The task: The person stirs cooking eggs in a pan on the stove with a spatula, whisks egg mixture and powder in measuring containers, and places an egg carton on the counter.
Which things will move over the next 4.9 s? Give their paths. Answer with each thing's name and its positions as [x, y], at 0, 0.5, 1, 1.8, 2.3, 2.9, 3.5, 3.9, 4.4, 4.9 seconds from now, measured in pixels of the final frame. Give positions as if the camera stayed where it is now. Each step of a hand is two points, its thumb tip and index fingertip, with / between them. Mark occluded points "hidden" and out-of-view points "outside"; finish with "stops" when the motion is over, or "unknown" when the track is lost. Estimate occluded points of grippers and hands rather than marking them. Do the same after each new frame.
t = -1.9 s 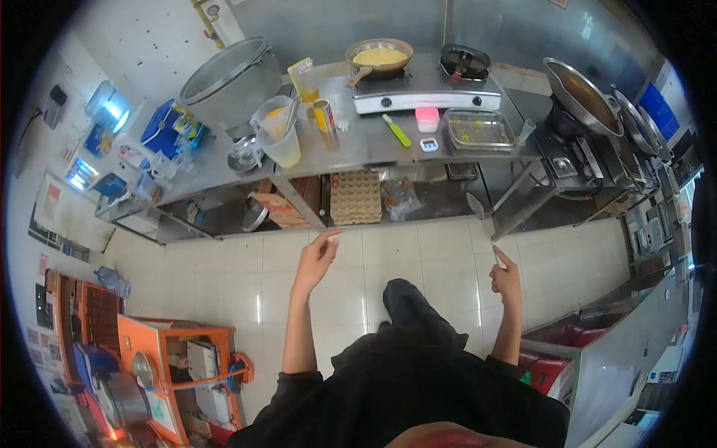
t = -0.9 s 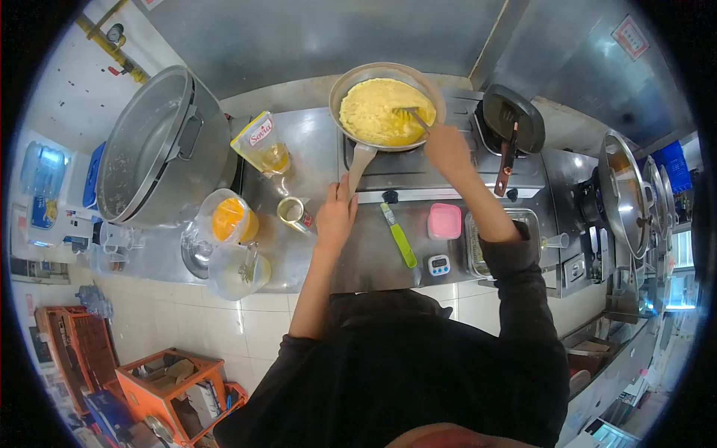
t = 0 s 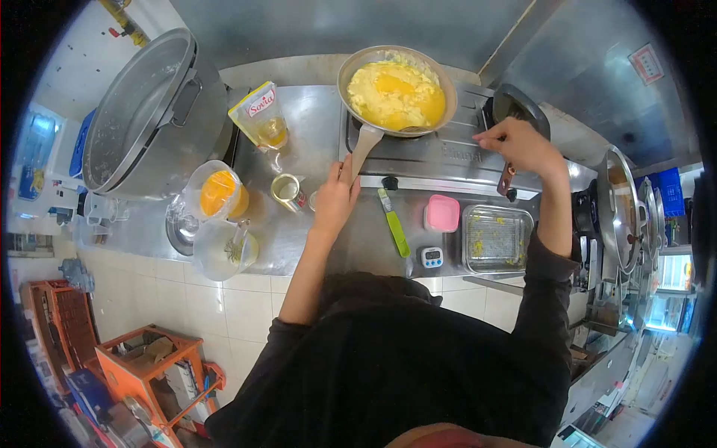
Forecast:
metal slotted spatula: [397, 103] [397, 90] [438, 132] [397, 87] [426, 132] [402, 94] [433, 133] [452, 108] [402, 71] [407, 104]
right hand: [478, 144]/[477, 140] [411, 112]/[414, 113] [470, 149]/[468, 147] [415, 104]/[421, 104] [467, 139]/[467, 138] [415, 112]/[418, 114] [473, 140]/[471, 134] [471, 131]/[473, 130] [447, 91]/[430, 76] [467, 110]/[454, 99]

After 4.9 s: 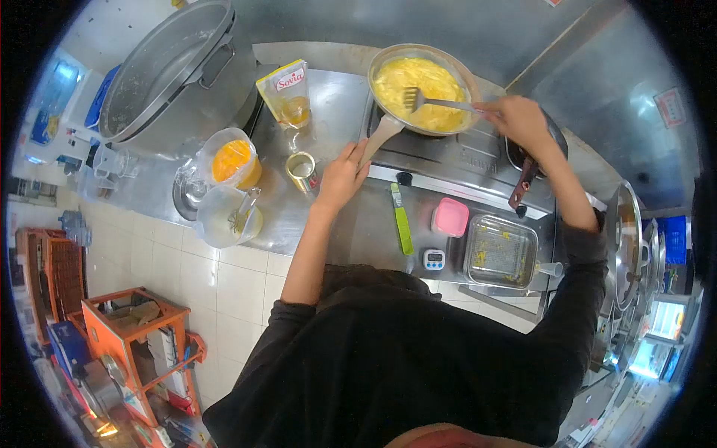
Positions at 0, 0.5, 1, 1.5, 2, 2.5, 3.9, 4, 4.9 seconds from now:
metal slotted spatula: [435, 102] [437, 111] [456, 109] [465, 133] [449, 85] [438, 124] [448, 123] [454, 122] [471, 125]
left hand: [369, 165]/[366, 142] [368, 164]/[366, 141] [369, 163]/[367, 141] [369, 163]/[368, 140] [370, 163]/[368, 140] [370, 163]/[368, 141] [474, 203]/[477, 213] [500, 188]/[498, 206] [567, 216]/[568, 222]
right hand: [492, 117]/[480, 104] [455, 133]/[461, 134] [469, 127]/[475, 130] [502, 149]/[505, 149] [460, 99]/[467, 102] [468, 144]/[469, 140] [445, 150]/[448, 151] [449, 153]/[448, 152] [467, 162]/[465, 155]

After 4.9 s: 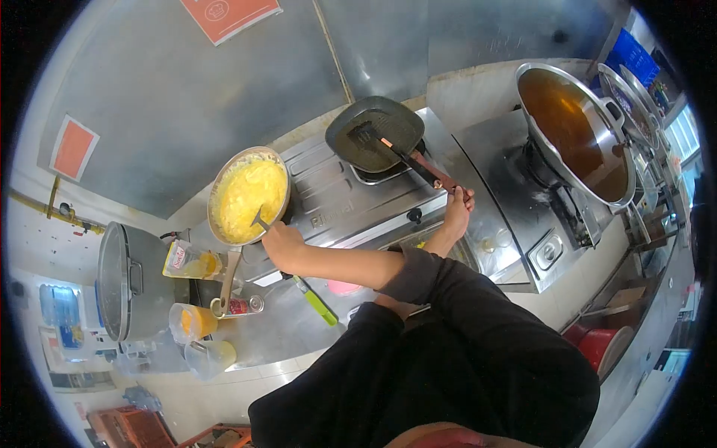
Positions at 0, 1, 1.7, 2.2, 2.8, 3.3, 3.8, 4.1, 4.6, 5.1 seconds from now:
metal slotted spatula: [260, 221] [256, 223] [243, 236] [224, 242] [221, 202] [227, 227] [243, 200] [235, 182] [219, 213] [235, 210]
left hand: [459, 184]/[464, 189] [238, 289]/[220, 280] [232, 287]/[219, 277] stops
right hand: [277, 251]/[276, 244] [278, 226]/[281, 220] [260, 230]/[265, 223] [244, 227]/[254, 228] [233, 218]/[241, 219] [244, 228]/[247, 218] [267, 218]/[269, 214] [268, 189]/[262, 181] [253, 207]/[235, 204] [260, 186]/[258, 175]

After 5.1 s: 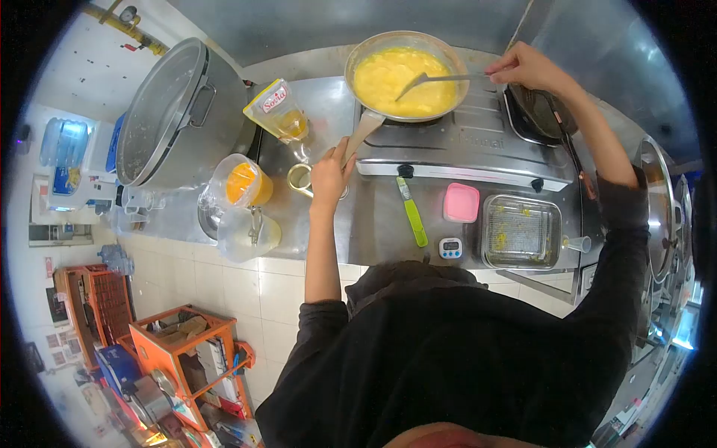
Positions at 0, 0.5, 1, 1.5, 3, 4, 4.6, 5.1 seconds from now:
metal slotted spatula: [435, 78] [397, 96] [399, 54] [416, 104] [451, 100] [416, 110] [459, 95] [459, 95]
right hand: [494, 79]/[487, 67] [442, 110]/[452, 118] [410, 71]/[417, 82] [447, 122]/[449, 121] [492, 101]/[505, 104] [443, 123]/[447, 119] [522, 160]/[523, 141] [509, 141]/[512, 127]

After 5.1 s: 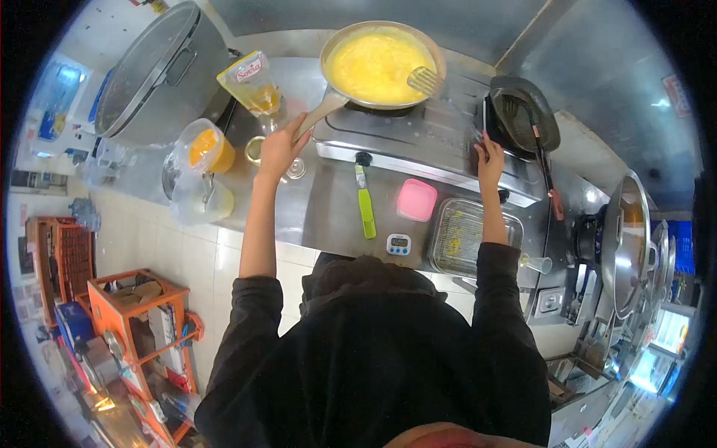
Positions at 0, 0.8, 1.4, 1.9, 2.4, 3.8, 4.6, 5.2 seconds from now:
clear plastic wrap: hidden [158, 163] [172, 161] [162, 164] [167, 161] [167, 161] [195, 173] [181, 137]
left hand: [310, 133]/[304, 115] [143, 165]/[143, 154] [182, 157]/[183, 147] [176, 166]/[173, 158] [174, 191]/[182, 190] [172, 210]/[178, 210] [177, 168]/[181, 169] [162, 146]/[167, 141]
right hand: [478, 146]/[483, 132] [352, 175]/[363, 184] [201, 134]/[214, 127] [203, 155]/[209, 137] [178, 199]/[172, 175] [192, 184]/[188, 180] [220, 171]/[222, 169] [207, 125]/[207, 126]

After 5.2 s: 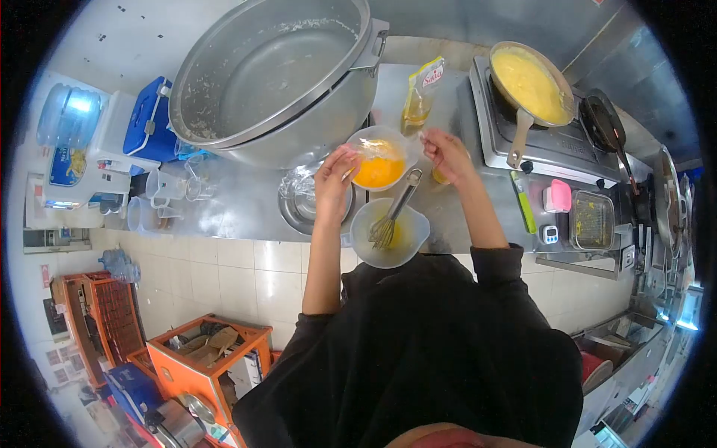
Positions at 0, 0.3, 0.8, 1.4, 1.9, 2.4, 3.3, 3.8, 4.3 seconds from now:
plastic jug of cracked eggs: [379, 159] [379, 159] [379, 159] [379, 159] [379, 159] [379, 163] [346, 224] [383, 224] [397, 222]
translucent plastic mixing jug: [388, 233] [388, 233] [388, 233] [388, 233] [387, 234] [417, 227] stops
metal whisk: [395, 209] [395, 209] [395, 209] [395, 209] [395, 209] [395, 209] [431, 214] [448, 235] [449, 237]
clear plastic wrap: [383, 146] [371, 135] [324, 175] [313, 188] stops
left hand: [347, 158]/[349, 151] [327, 175]/[328, 166] [326, 163]/[327, 151] [295, 209]/[302, 180] [335, 169]/[332, 168] [358, 179]/[353, 193] [301, 226]/[293, 241] [336, 214]/[314, 231] [360, 213]/[337, 224]
right hand: [427, 133]/[423, 134] [426, 83]/[422, 84] [331, 177]/[336, 171] [435, 143]/[433, 145] [419, 221]/[422, 218] [444, 210]/[445, 209] [430, 191]/[428, 187] [474, 235]/[465, 247] [464, 239]/[460, 250]

